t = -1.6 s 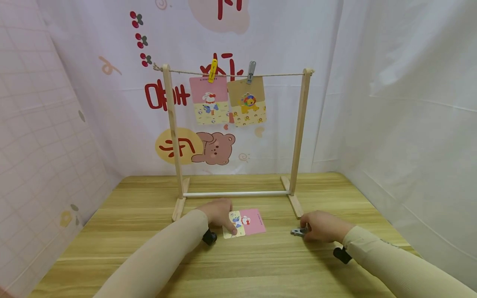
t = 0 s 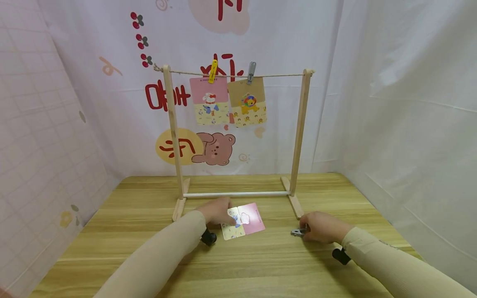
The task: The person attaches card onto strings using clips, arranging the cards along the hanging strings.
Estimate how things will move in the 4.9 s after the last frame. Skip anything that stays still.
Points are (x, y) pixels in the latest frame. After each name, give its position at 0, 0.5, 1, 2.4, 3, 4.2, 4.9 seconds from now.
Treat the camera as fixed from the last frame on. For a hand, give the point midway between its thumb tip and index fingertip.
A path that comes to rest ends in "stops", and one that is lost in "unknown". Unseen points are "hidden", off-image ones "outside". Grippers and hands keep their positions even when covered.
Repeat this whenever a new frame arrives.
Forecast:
pink and yellow cartoon card: (242, 221) (241, 222) (240, 221) (250, 192) (252, 183) (266, 149) (273, 122)
gray clothespin: (300, 232) (300, 230) (299, 226) (294, 203) (292, 188) (299, 140) (303, 106)
left hand: (233, 220) (239, 217) (239, 213) (245, 187) (248, 178) (259, 146) (266, 122)
right hand: (304, 238) (306, 236) (303, 229) (297, 206) (296, 191) (304, 140) (309, 103)

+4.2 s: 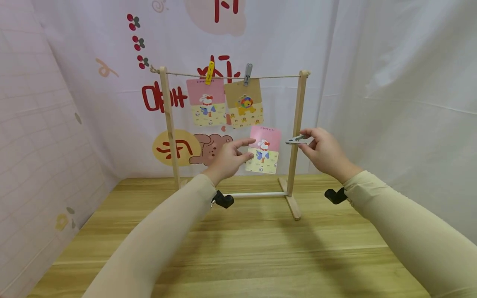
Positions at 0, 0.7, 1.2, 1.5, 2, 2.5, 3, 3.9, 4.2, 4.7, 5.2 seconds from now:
pink and yellow cartoon card: (263, 150) (270, 123) (272, 112) (271, 108) (272, 103) (275, 103) (276, 104) (276, 103) (275, 102) stops
gray clothespin: (296, 141) (299, 107) (296, 87) (293, 76) (286, 72) (285, 72) (286, 74) stops
left hand: (256, 147) (262, 123) (264, 112) (264, 108) (264, 103) stops
right hand: (300, 141) (305, 104) (302, 83) (298, 71) (291, 69) (292, 68) (293, 69) (295, 67) (294, 68) stops

